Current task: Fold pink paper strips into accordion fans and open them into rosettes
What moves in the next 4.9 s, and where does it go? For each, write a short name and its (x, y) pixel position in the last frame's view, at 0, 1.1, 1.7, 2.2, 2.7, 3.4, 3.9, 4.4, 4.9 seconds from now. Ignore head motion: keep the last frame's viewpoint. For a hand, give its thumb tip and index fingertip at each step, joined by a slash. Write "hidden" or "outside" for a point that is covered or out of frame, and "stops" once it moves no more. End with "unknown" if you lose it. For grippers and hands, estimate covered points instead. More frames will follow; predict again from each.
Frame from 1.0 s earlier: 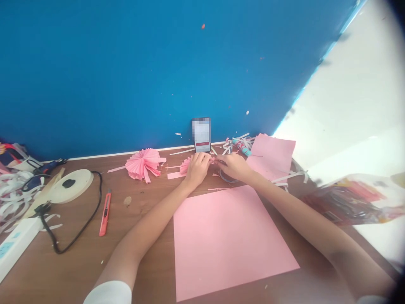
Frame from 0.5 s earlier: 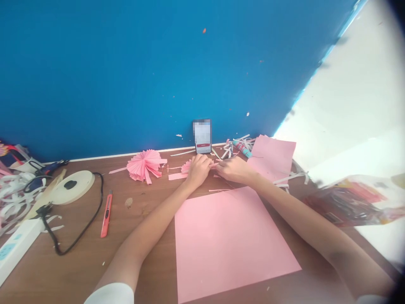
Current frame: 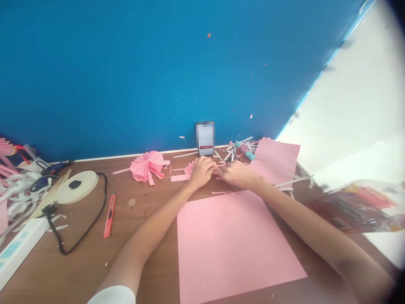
thin roll of double-sided tape: hidden (238, 183) (229, 178) (223, 180) (224, 183) (218, 173) (218, 172) (234, 163) (231, 164)
left hand: (218, 166)/(215, 171) (210, 162)/(213, 162) (222, 182)/(215, 178) (217, 169)/(215, 170) (218, 171)/(217, 172) (212, 163)/(206, 157) (212, 164)/(211, 161) (202, 154)/(200, 162) (198, 168)/(199, 166)
right hand: (221, 174)/(224, 174) (232, 178)/(213, 158) (228, 169)/(220, 144) (222, 169)/(212, 151) (220, 177)/(213, 149) (220, 164)/(213, 160) (223, 163)/(217, 157) (240, 155)/(234, 150) (231, 162)/(226, 157)

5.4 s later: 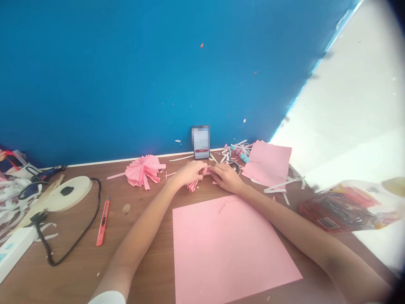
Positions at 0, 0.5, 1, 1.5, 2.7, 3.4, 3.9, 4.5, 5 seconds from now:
pink accordion-folded paper fan: (199, 176) (206, 174) (209, 169) (212, 168) (208, 158) (207, 160) (211, 162) (208, 162) (219, 158)
left hand: (201, 175)/(203, 175) (210, 175)/(208, 171) (205, 171)/(208, 168) (214, 166)/(215, 164) (206, 157)/(200, 149) (207, 160)/(205, 160) (210, 163)/(209, 169) stops
right hand: (212, 174)/(207, 169) (220, 171)/(214, 172) (221, 168)/(215, 163) (221, 163)/(219, 158) (223, 164)/(220, 157) (222, 167)/(214, 164) (221, 166)/(215, 162) stops

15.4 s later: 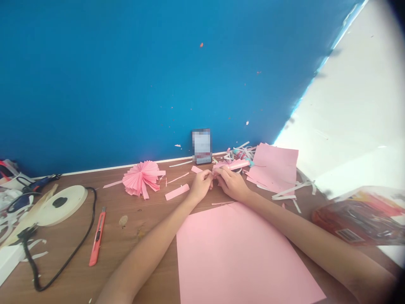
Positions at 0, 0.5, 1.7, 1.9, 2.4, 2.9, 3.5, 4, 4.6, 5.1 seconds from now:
pink accordion-folded paper fan: (230, 166) (230, 166) (228, 165) (227, 163) (220, 162) (216, 156) (231, 162) (227, 160) (216, 155) (222, 156)
short pink paper strip: (197, 170) (197, 170) (197, 170) (197, 170) (197, 170) (197, 170) (197, 170) (206, 170) (218, 170) (210, 167)
left hand: (215, 171)/(216, 179) (215, 171)/(216, 179) (213, 170)/(215, 177) (211, 169)/(213, 177) (205, 169)/(206, 179) (202, 169)/(205, 177) (212, 178)/(213, 185) (209, 173)/(210, 182) (202, 168)/(205, 176) (205, 172)/(208, 174)
right hand: (220, 176)/(213, 171) (220, 176)/(213, 170) (227, 173)/(219, 169) (232, 169)/(224, 167) (248, 157)/(243, 154) unknown

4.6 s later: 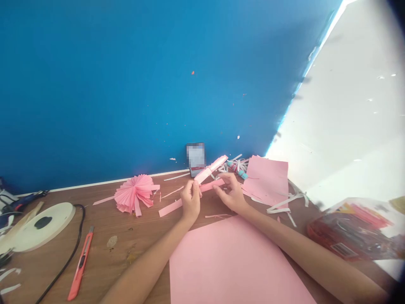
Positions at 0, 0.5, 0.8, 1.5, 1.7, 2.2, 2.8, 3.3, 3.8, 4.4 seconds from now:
pink accordion-folded paper fan: (210, 170) (215, 170) (217, 171) (217, 172) (217, 172) (218, 173) (220, 173) (220, 168) stops
left hand: (197, 183)/(200, 191) (200, 186)/(203, 189) (199, 188)/(203, 188) (200, 188)/(203, 191) (200, 188)/(204, 190) (203, 187)/(206, 191) (202, 183)/(211, 193) (211, 187)/(213, 195) stops
right hand: (216, 187)/(218, 178) (216, 178)/(213, 182) (216, 177)/(214, 183) (217, 177)/(216, 184) (218, 177)/(216, 184) (218, 176)/(217, 184) (221, 175)/(223, 183) (216, 180)/(214, 185) (216, 182)/(214, 187) (217, 182)/(216, 190)

